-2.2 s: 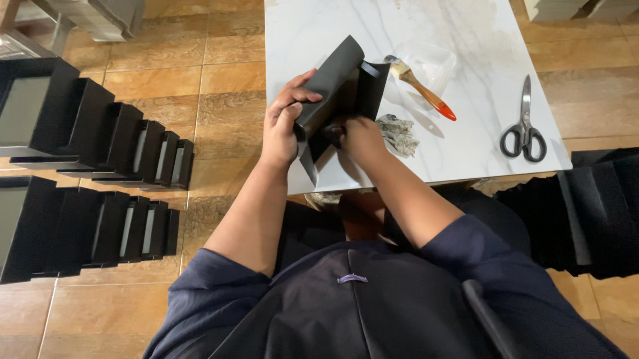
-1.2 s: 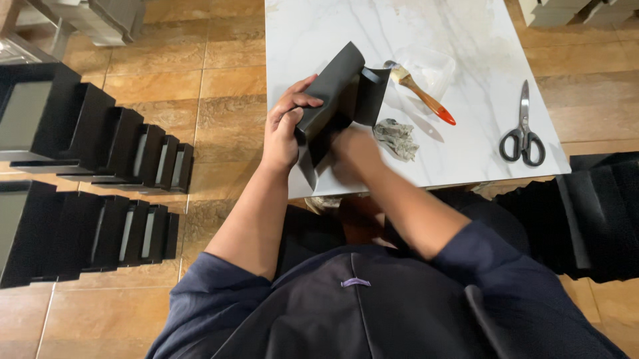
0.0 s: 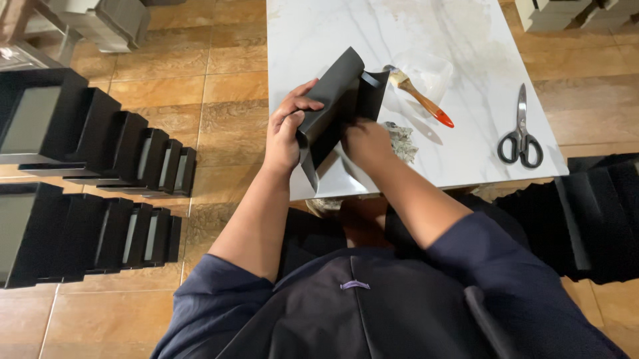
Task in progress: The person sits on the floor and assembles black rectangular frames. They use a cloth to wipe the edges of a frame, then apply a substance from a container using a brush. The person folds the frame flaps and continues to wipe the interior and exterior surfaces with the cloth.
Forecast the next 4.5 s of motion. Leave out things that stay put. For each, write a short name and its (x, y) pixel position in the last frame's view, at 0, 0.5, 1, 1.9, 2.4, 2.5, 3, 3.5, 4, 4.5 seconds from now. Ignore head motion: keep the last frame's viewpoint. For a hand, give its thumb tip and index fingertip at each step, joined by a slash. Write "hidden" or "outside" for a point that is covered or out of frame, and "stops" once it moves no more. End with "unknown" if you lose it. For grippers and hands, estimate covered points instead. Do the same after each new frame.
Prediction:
black cardboard box with flaps: (338, 114) (333, 113) (294, 137) (316, 125) (323, 124) stops
orange-handled paintbrush: (419, 97) (419, 97) (419, 97) (419, 97) (421, 94) (432, 85) (468, 46) (498, 58) (450, 110) (334, 149)
small gray plastic scraper: hidden (322, 170) (385, 134) stops
left hand: (301, 115)/(317, 113) (294, 114)/(311, 105) (255, 158)/(224, 142) (326, 177)/(268, 133) (306, 167)/(277, 131) (304, 167)/(276, 131) (305, 167)/(276, 131) (302, 166)/(276, 133) (304, 166)/(278, 133) (306, 164)/(282, 134)
right hand: (338, 140)/(347, 143) (329, 172)/(329, 164) (336, 151)/(341, 144) (323, 105)/(315, 103) (440, 114)/(441, 107) (450, 107)/(452, 100) (472, 39)/(498, 25) (501, 56)/(525, 45) (461, 98)/(454, 103) (328, 150)/(323, 149)

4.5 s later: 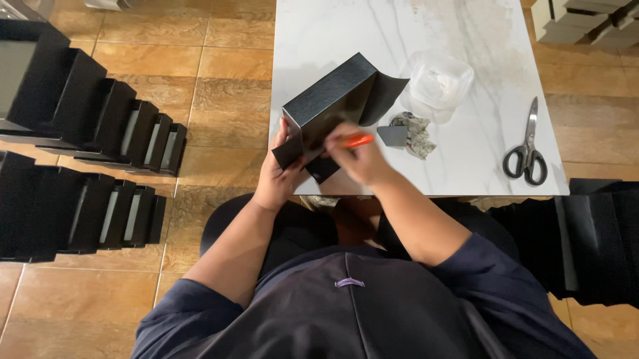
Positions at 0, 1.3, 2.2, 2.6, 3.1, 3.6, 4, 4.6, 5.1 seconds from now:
orange-handled paintbrush: (340, 145) (357, 135) (335, 163) (339, 142) (341, 121) (349, 129) (368, 116) (363, 131) (349, 128)
left hand: (307, 156)/(284, 121) (303, 154)/(280, 120) (304, 154)/(281, 121) (303, 153)/(281, 121) (310, 157)/(279, 117) (316, 153)/(292, 121) stops
right hand: (334, 145)/(328, 144) (349, 130)/(345, 133) (322, 164)/(324, 154) (333, 141)/(338, 138) (339, 123)/(342, 120) (342, 129)/(345, 125) (366, 118)/(358, 120) (353, 135)/(350, 133) (338, 133)/(333, 140)

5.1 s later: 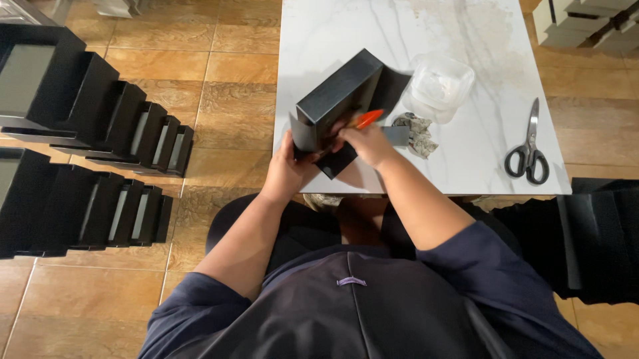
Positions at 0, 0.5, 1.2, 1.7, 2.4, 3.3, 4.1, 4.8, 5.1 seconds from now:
black cardboard box with flaps: (343, 111) (343, 111) (331, 108) (312, 124) (309, 127) (303, 128) stops
orange-handled paintbrush: (351, 128) (370, 142) (450, 119) (438, 96) stops
crumpled gray cloth: (417, 135) (417, 135) (417, 135) (417, 135) (417, 135) (368, 168) (340, 133) (341, 122) (343, 122)
left hand: (323, 155)/(298, 127) (321, 155)/(300, 129) (315, 148)/(289, 130) (328, 177)/(312, 165) (355, 132)/(332, 138) (336, 147)/(320, 150) (336, 145)/(324, 148) stops
right hand: (341, 132)/(336, 139) (362, 138)/(356, 142) (454, 108)/(439, 112) (458, 97)/(443, 104) (365, 142)/(352, 139) (372, 168)/(371, 165) (348, 140)/(344, 140) (349, 131)/(348, 132) (346, 132)/(347, 134)

